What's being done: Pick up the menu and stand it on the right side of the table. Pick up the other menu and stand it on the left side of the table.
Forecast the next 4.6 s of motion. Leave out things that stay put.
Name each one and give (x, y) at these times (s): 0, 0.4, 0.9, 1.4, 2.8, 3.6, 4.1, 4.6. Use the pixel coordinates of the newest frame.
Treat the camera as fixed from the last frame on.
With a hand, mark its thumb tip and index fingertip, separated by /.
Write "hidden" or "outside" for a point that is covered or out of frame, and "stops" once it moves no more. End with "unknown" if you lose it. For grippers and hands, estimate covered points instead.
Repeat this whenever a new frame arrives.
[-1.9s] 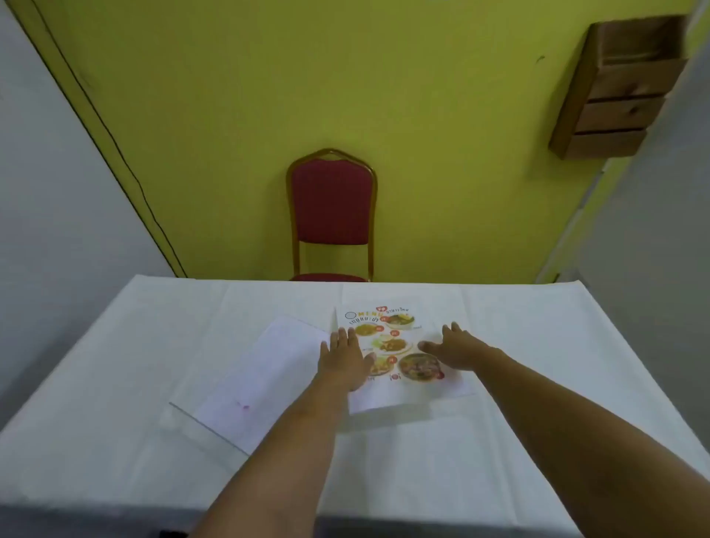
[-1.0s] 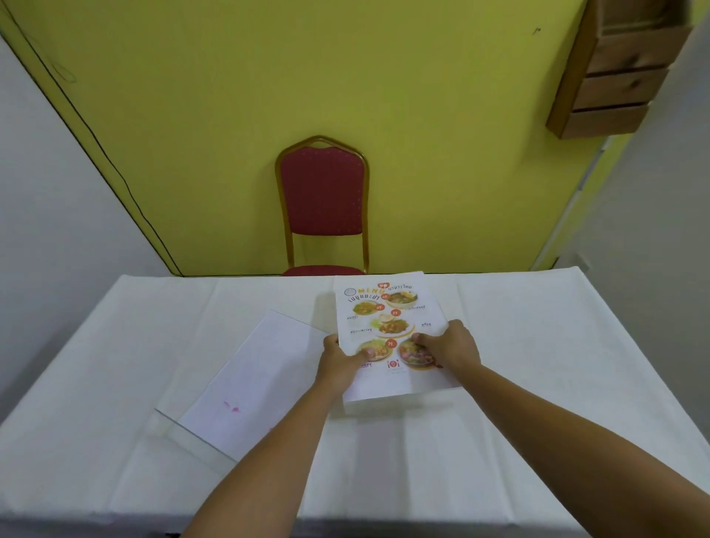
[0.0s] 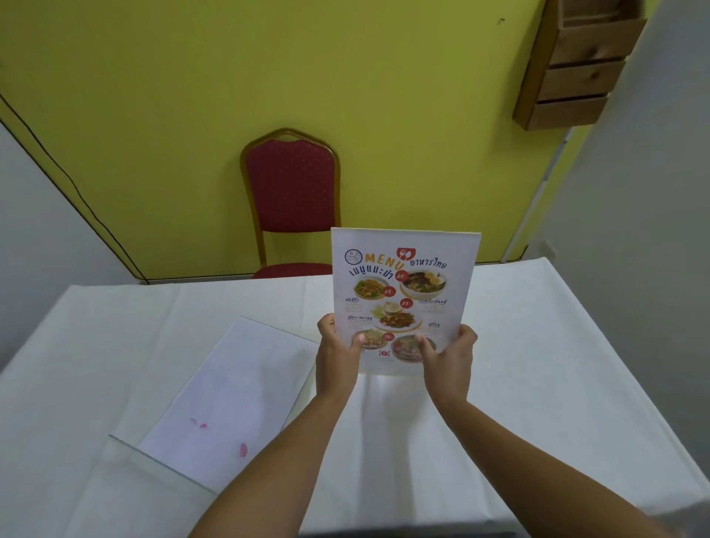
Chinese food menu in acrylic stand: (231, 397) (231, 397) (231, 397) (223, 396) (198, 313) (96, 332) (48, 377) (47, 399)
left hand: (360, 336)/(336, 319) (352, 338)/(336, 319) (265, 360)/(247, 339) (215, 366)/(194, 356) (214, 280)/(205, 271) (194, 269)/(145, 212) (118, 308)/(61, 238) (59, 342)/(13, 271)
right hand: (420, 337)/(451, 328) (422, 346)/(453, 329) (335, 402)/(383, 380) (247, 419)/(296, 392) (276, 334)/(294, 294) (208, 340)/(213, 297) (134, 348)/(162, 291) (127, 345)/(183, 291)

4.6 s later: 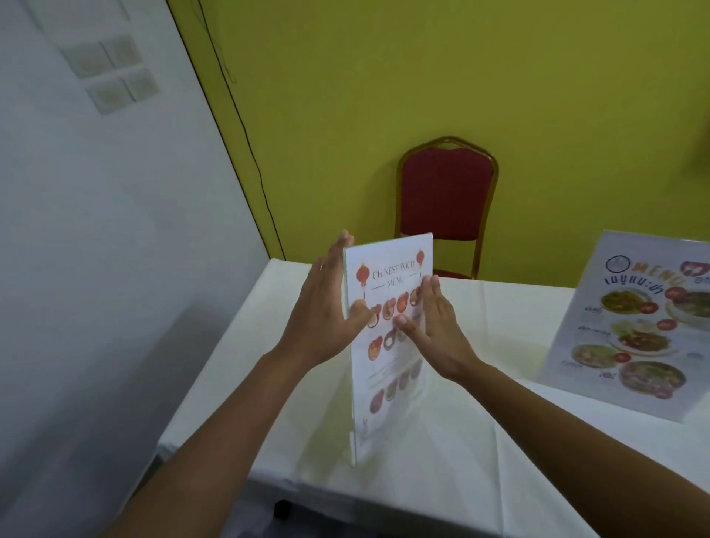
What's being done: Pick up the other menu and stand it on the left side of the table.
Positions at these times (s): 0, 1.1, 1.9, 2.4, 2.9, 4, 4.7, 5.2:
Chinese food menu in acrylic stand: (390, 344) (435, 323) (454, 322) (446, 319) (351, 283) (290, 255) (282, 260) (282, 260)
left hand: (368, 298)/(345, 234) (417, 278)/(364, 235) (431, 328)/(396, 302) (430, 338)/(396, 320) (336, 306)/(310, 301) (268, 283)/(248, 276) (297, 313)/(260, 305) (443, 369)/(413, 339)
right hand: (394, 313)/(426, 273) (439, 313)/(510, 273) (465, 344)/(506, 322) (476, 350)/(499, 333) (383, 304)/(397, 288) (314, 268)/(325, 260) (347, 304)/(365, 282) (481, 381)/(497, 351)

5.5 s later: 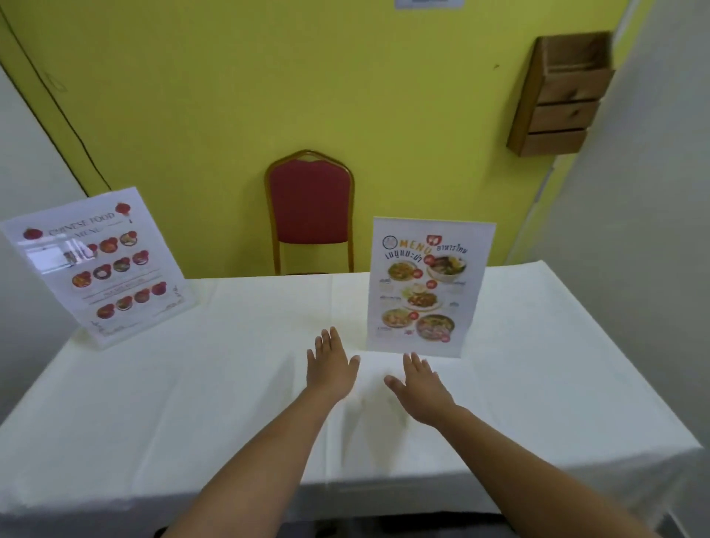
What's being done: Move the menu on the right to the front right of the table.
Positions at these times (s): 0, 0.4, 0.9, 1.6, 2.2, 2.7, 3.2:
Thai food menu in acrylic stand: (424, 292) (424, 292) (423, 297) (529, 253) (541, 250) (543, 247) (548, 242)
left hand: (354, 352)/(327, 326) (403, 319)/(354, 298) (408, 295)/(381, 280) (505, 245)/(490, 238) (514, 242)/(502, 238) (509, 251)/(493, 235) (487, 279)/(466, 262)
right hand: (389, 375)/(408, 352) (457, 352)/(490, 340) (444, 311)/(468, 305) (563, 272)/(573, 272) (569, 274)/(575, 277) (572, 287)/(576, 277) (539, 293)/(558, 280)

